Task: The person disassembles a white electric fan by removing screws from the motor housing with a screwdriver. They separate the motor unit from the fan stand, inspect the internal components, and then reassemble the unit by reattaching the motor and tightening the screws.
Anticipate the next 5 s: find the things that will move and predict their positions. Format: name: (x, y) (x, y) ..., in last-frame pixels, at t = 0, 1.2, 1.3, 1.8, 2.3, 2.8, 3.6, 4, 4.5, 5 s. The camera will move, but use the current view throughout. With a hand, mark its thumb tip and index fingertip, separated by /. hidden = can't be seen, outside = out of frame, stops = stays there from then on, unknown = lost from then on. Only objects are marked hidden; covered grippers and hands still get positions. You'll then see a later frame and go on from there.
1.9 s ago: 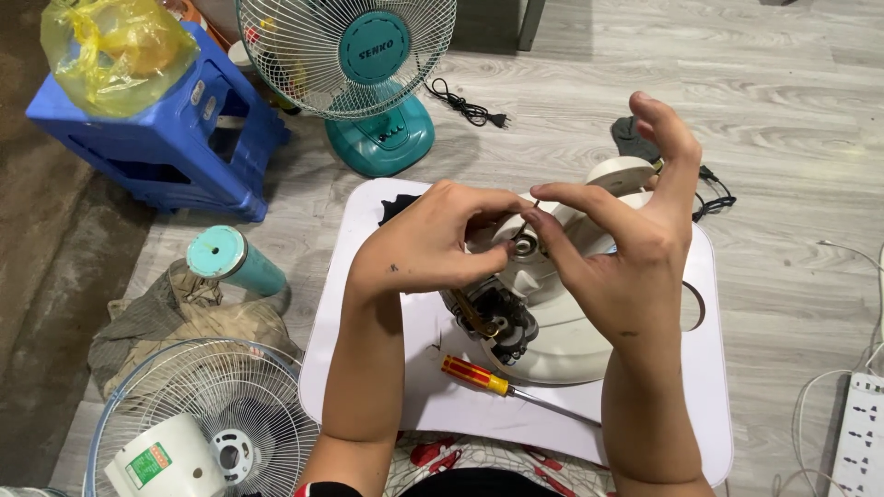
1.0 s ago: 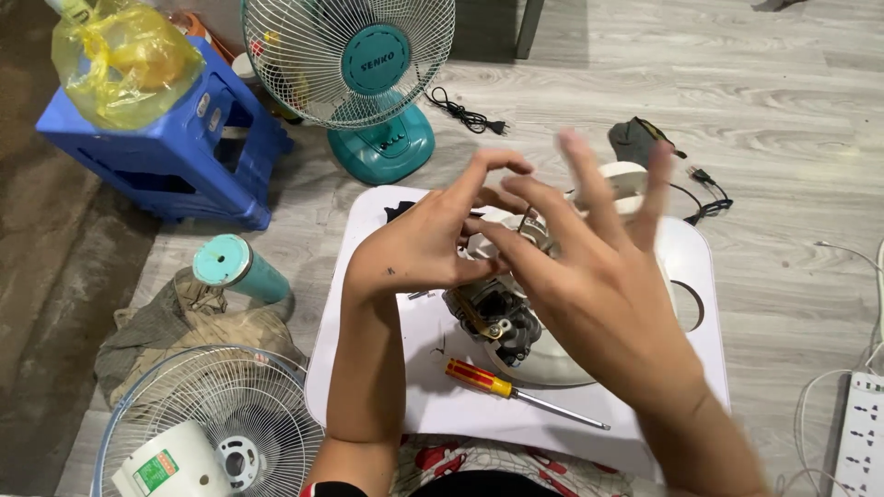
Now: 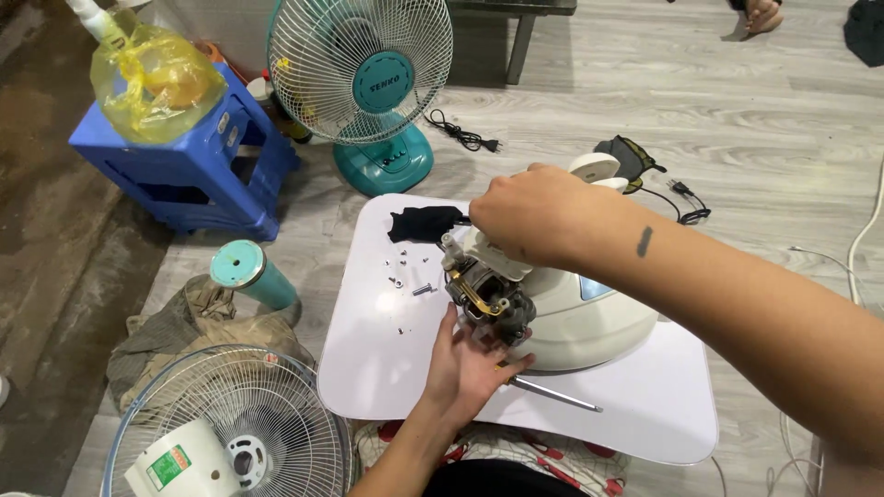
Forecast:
grey metal fan motor: (489, 295) (412, 215) (414, 207) (419, 124) outside outside (637, 17) (633, 21) (617, 31) (596, 45)
white plastic fan neck bracket: (500, 254) (526, 188) (535, 178) (570, 151) (609, 158) (644, 170) (652, 191) (647, 202) (627, 205) (597, 209)
white fan stand with blue button panel: (577, 315) (565, 290) (565, 286) (555, 289) (545, 296) stops
left hand: (452, 305)/(497, 302) (381, 257)/(418, 221) (379, 247)/(416, 210) (377, 185)/(415, 138) (503, 42)/(487, 13) (587, 36)/outside (589, 53)/outside (584, 52)/(573, 6) (574, 66)/(563, 15) (565, 97)/(546, 17)
right hand: (509, 231)/(517, 229) (547, 205)/(546, 173) (563, 184)/(543, 147) (603, 179)/(597, 122) (623, 216)/(613, 166) (612, 230)/(627, 174) (613, 216)/(631, 182) (620, 216)/(628, 207) (606, 225)/(600, 214) (590, 250)/(568, 216)

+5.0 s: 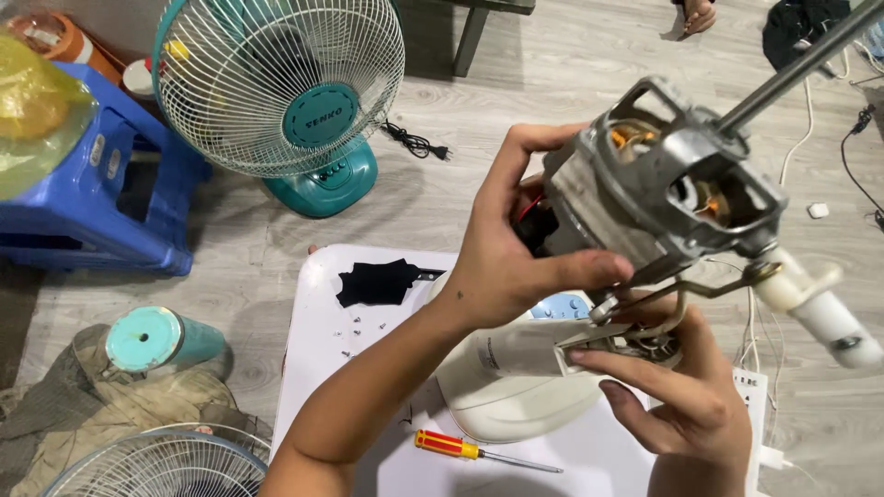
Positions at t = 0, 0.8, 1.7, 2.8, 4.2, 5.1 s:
grey metal fan motor: (649, 186) (689, 338) outside (792, 494) (639, 446) (524, 377)
white plastic fan neck bracket: (615, 348) (614, 334) (631, 343) (651, 338) (630, 331) (648, 345)
white fan stand with blue button panel: (518, 366) (522, 376) (540, 385) (557, 392) (554, 399) (576, 428)
left hand: (623, 288)/(586, 143) (636, 382)/(564, 233) (698, 475)/(720, 375) (658, 435)/(587, 295) (599, 418)/(473, 311) (453, 363)/(439, 315)
right hand: (603, 393)/(582, 359) (597, 379)/(674, 355) (646, 388)/(671, 318) (650, 338)/(645, 305) (597, 355)/(630, 279) (638, 368)/(660, 305)

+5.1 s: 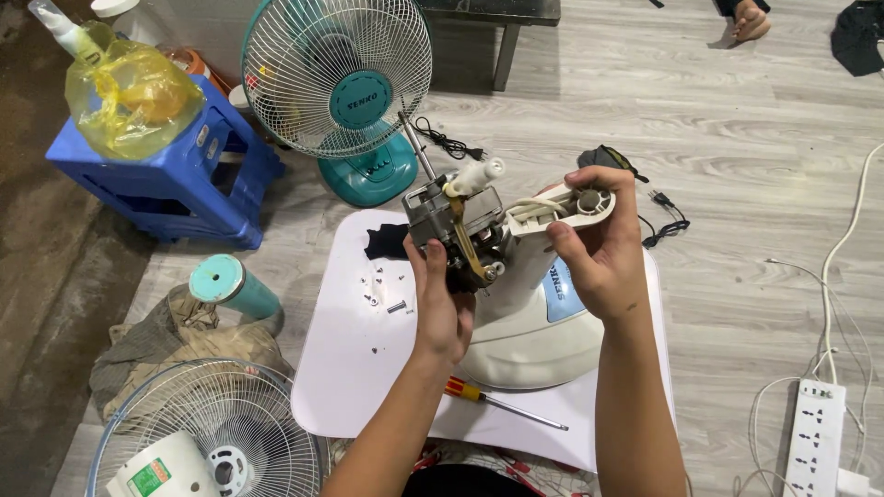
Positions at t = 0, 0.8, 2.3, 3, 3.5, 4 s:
white plastic fan neck bracket: (559, 211) (562, 205) (568, 199) stops
short metal pivot pin: (396, 306) (396, 306) (396, 306) (399, 308) (359, 289) (369, 226)
left hand: (420, 241)/(422, 222) (428, 235)/(420, 232) (365, 307)/(363, 292) (394, 307)/(392, 301) (355, 294)/(360, 277) (361, 223)/(339, 203)
right hand: (545, 223)/(573, 182) (554, 218)/(579, 178) (563, 217)/(585, 164) (561, 212)/(589, 162) (561, 210)/(588, 159) (608, 199)/(590, 158)

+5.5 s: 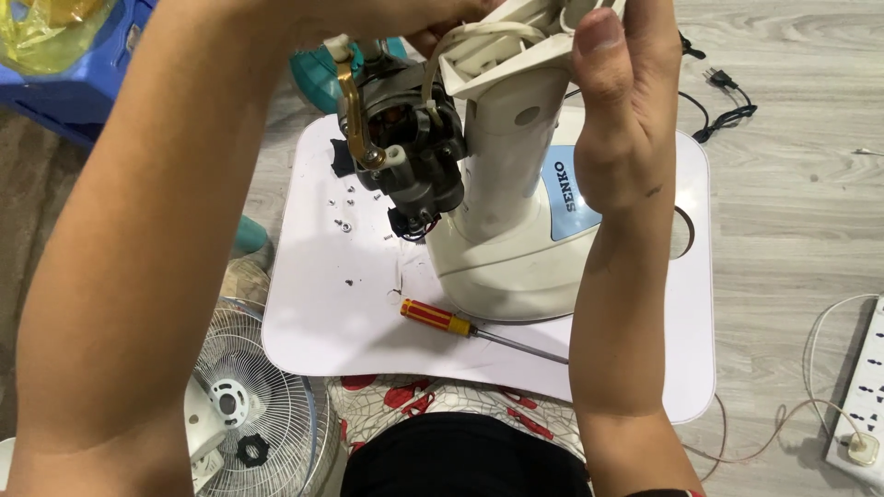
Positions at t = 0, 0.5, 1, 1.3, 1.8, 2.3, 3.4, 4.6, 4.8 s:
white plastic fan neck bracket: (522, 48) (519, 50) (528, 56) (526, 58) (518, 49) (519, 58) (524, 55) (529, 51) (543, 49)
right hand: (593, 22)/outside (580, 35)/outside (594, 39)/outside (591, 45)/outside (586, 38)/outside (591, 40)/outside (541, 137)/outside (563, 112)/outside (555, 100)/outside

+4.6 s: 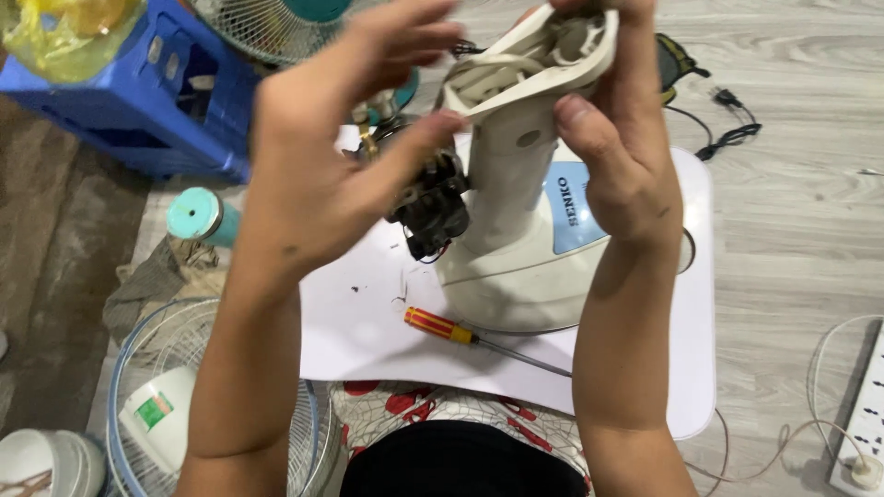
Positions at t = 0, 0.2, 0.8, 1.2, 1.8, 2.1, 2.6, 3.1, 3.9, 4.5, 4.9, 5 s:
white plastic fan neck bracket: (528, 66) (539, 65) (542, 86) (535, 74) (530, 76) (526, 74) (526, 73) (509, 92) stops
left hand: (455, 127)/(434, 9) (293, 170)/(293, 145) (351, 259)/(347, 239) (351, 255)/(347, 245) (345, 246)/(343, 233) (367, 203)/(430, 176) (339, 214)/(347, 179) (388, 263)/(388, 252) (307, 271)/(308, 265) (339, 292)/(341, 289) (333, 280)/(336, 271) (332, 279)/(334, 271)
right hand: (560, 126)/outside (553, 115)/outside (495, 156)/(574, 14) (488, 150)/outside (482, 161)/outside (486, 155)/outside (497, 145)/outside (689, 326)/(687, 265) (398, 291)/(382, 280) (403, 253)/(397, 248) (363, 259)/(366, 244) (354, 256)/(361, 244)

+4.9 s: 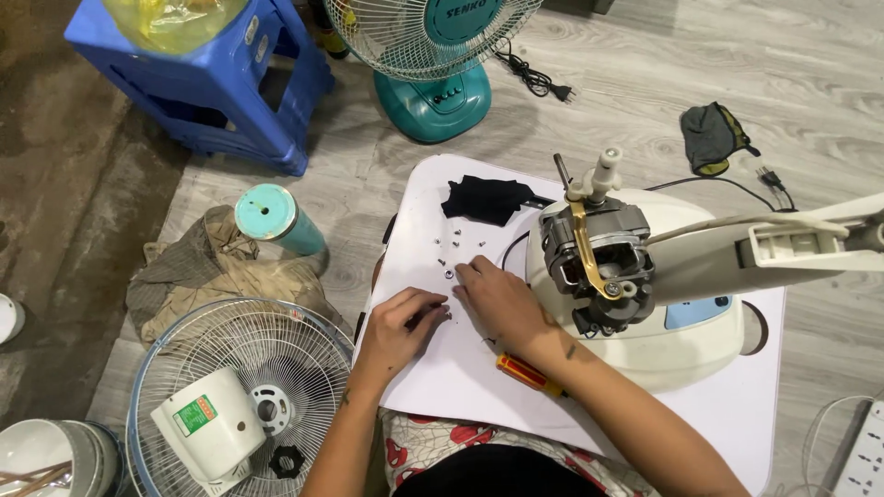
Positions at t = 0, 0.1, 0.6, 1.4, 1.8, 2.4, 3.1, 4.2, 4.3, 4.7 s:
grey metal fan motor: (597, 260) (597, 260) (597, 260) (597, 260) (597, 260) (597, 260) (597, 260) (565, 274) (564, 272) (551, 255)
white plastic fan neck bracket: (818, 240) (818, 240) (818, 240) (818, 240) (818, 240) (867, 250) (850, 240) (819, 243) (825, 241) (796, 246)
left hand: (441, 311)/(449, 303) (439, 310)/(446, 302) (435, 308)/(441, 298) (451, 278)/(451, 267) (760, 280)/(804, 251) (879, 260)/outside (875, 264)/outside (525, 273)/(571, 269) (525, 268)/(572, 263) (515, 262)/(562, 247)
right hand: (459, 289)/(459, 274) (453, 286)/(456, 272) (466, 270)/(463, 264) (467, 297)/(467, 307) (570, 403)/(561, 396) (614, 384)/(611, 374) (627, 387)/(629, 377) (876, 240)/outside (843, 219)/outside (849, 203)/(877, 186)

